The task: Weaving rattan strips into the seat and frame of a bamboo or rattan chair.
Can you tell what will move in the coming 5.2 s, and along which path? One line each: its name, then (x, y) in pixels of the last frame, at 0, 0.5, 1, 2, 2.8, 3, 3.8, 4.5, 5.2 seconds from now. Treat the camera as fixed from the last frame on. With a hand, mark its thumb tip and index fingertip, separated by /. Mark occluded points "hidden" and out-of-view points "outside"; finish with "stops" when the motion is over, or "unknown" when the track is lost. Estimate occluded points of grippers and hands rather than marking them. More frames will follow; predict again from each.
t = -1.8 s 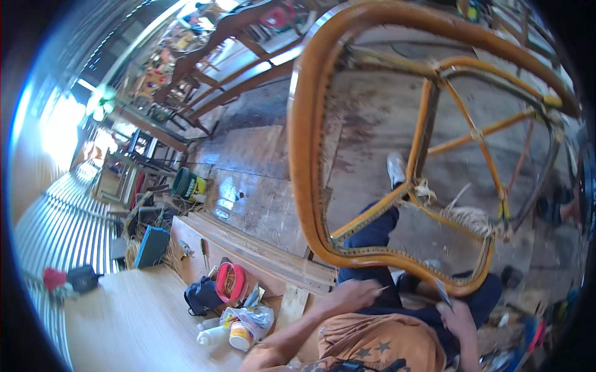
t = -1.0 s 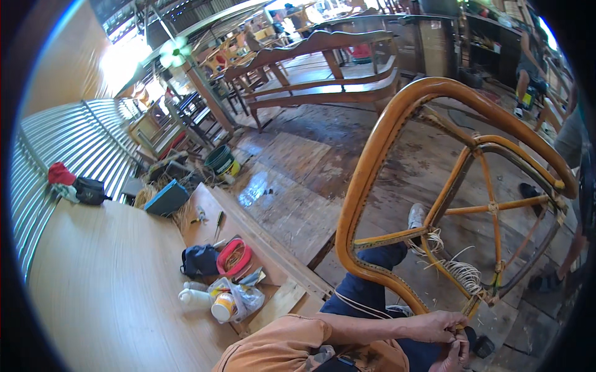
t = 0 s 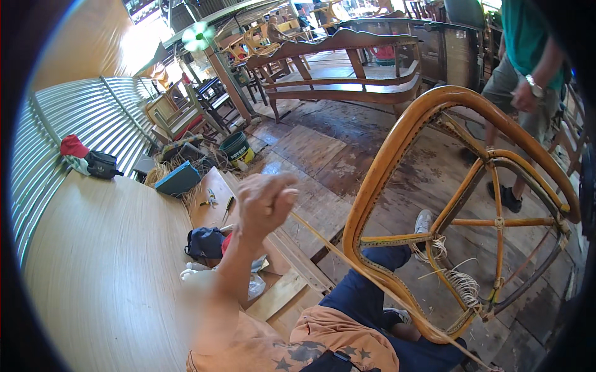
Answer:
long thin rattan strip: (382, 284) (388, 306) (381, 293) (425, 327) (372, 300) (364, 292) (362, 296) (363, 293) (419, 334)
left hand: (305, 191)/(301, 184) (397, 273)/(403, 267) (445, 331)/(443, 328) (421, 325)/(421, 322) (421, 319)/(423, 315) (411, 309)/(413, 305) (408, 315)/(412, 312) (412, 311)/(413, 308) (418, 335)/(418, 333)
right hand: (499, 363)/(495, 365) (452, 325)/(451, 326) (452, 335)/(447, 335) (438, 331)/(437, 329) (451, 316)/(453, 312) (506, 251)/(514, 240) (522, 168)/(523, 161) (469, 291)/(471, 287) (435, 334)/(433, 332)

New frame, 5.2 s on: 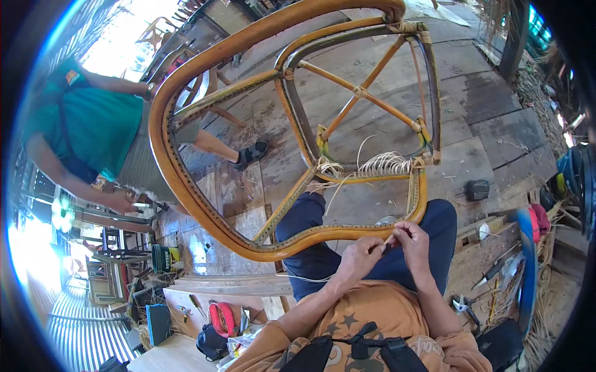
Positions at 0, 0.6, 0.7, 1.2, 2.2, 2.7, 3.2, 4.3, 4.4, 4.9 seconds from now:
long thin rattan strip: (384, 245) (385, 233) (387, 233) (401, 236) (439, 243) (437, 244) (434, 247) (418, 243) (379, 228) (287, 235)
thin glue applicator stick: hidden hidden hidden hidden (486, 244) (486, 227) (478, 226) (487, 235) (485, 239) hidden
left hand: (382, 248)/(381, 245) (381, 237)/(382, 234) (383, 238)/(385, 236) (399, 237)/(398, 239) (472, 219)/(470, 221) (471, 220)/(469, 222) (470, 220)/(468, 224) (456, 207)/(453, 210) (422, 185)/(418, 187) (335, 160)/(331, 160)
right hand: (398, 229)/(395, 229) (396, 223)/(394, 222) (398, 224)/(396, 223) (469, 235)/(469, 232) (492, 246)/(490, 246) (494, 242)/(492, 238) (485, 239)/(484, 235) (489, 242)/(489, 239) (490, 246)/(490, 244) (491, 258)/(494, 253)

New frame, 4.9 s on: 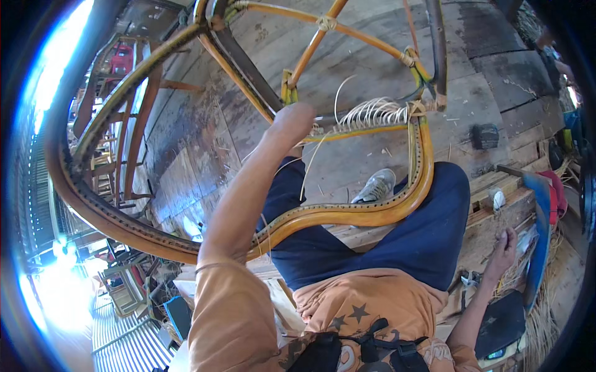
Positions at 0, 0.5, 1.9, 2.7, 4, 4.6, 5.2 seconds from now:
long thin rattan strip: (265, 223) (269, 232) (268, 227) (276, 198) (300, 192) (306, 186) (294, 179)
left hand: (307, 118)/(302, 119) (321, 129)/(319, 130) (324, 128)/(323, 128) (323, 126)/(320, 126) (322, 128)/(321, 128) (334, 123)/(330, 123) (322, 124)/(317, 123)
right hand: (504, 233)/(507, 226) (485, 226)/(486, 220) (488, 223)/(487, 217) (490, 229)/(489, 223) (487, 228)/(485, 223) (489, 231)/(488, 226) (508, 272)/(509, 267)

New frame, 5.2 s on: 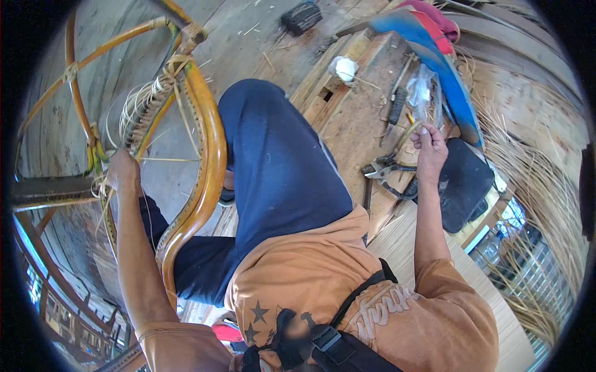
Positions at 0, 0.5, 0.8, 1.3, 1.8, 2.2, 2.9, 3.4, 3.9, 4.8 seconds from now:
long thin rattan strip: (149, 219) (135, 177) (143, 199) (144, 200) (143, 202) (146, 194) (142, 201) stops
left hand: (127, 155)/(126, 156) (128, 163)/(129, 162) (130, 163)/(134, 165) stops
right hand: (425, 131)/(423, 125) (418, 153)/(419, 147) (411, 155)/(411, 150) (430, 121)/(431, 116) (437, 124)/(435, 122) (432, 119)/(431, 116) (435, 128)/(435, 125) (435, 132)/(437, 128) (431, 136)/(432, 133) (429, 128)/(430, 123)

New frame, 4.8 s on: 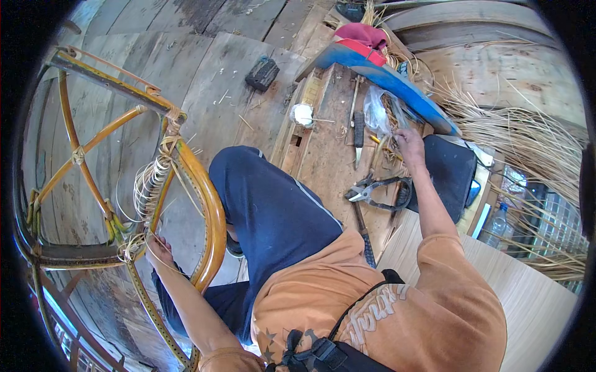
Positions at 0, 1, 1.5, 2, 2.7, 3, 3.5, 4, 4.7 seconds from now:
long thin rattan strip: (164, 262) (208, 308) (224, 294) (226, 285) (225, 285) (222, 283) (221, 290) (157, 257) (193, 291)
left hand: (150, 233)/(154, 234) (162, 220)/(168, 224) (164, 222)/(168, 220) (164, 220)/(171, 216) (164, 222)/(169, 217) (162, 223)/(166, 218) (163, 223)/(169, 219) (157, 268)/(164, 271) (201, 304)/(207, 304)
right hand: (400, 136)/(400, 131) (340, 96)/(336, 89) (137, 216)/(136, 215) (151, 212)/(152, 212) (154, 215)/(154, 214) (156, 212)/(156, 212) (152, 216)/(152, 215) (304, 131)/(306, 123) (377, 175)/(374, 150)

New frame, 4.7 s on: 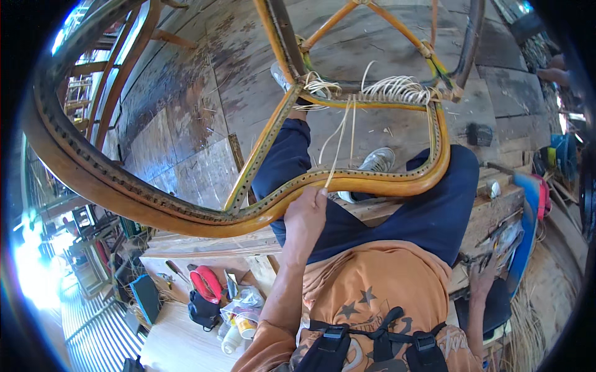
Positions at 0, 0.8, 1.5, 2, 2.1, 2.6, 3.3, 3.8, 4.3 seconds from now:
long thin rattan strip: (331, 175) (331, 187) (365, 233) (450, 201) (453, 200) (432, 190) (428, 205) (431, 195) (454, 197)
black-handled metal snips: (480, 260) (350, 199) (441, 248) (475, 268) stops
left hand: (323, 190)/(319, 195) (324, 199)/(327, 206) (475, 241)/(475, 236) (440, 207)/(437, 207) (439, 207)/(437, 205) (420, 189)/(417, 189) (426, 195)/(421, 191) (424, 201)/(418, 202) (428, 221)/(420, 223)
right hand: (480, 264)/(494, 250) (347, 212)/(359, 214) (465, 246)/(467, 237) (465, 193)/(459, 187) (465, 193)/(460, 186) (445, 188)/(441, 184) (452, 190)/(444, 190) (455, 185)/(448, 184) (483, 177)/(476, 180)

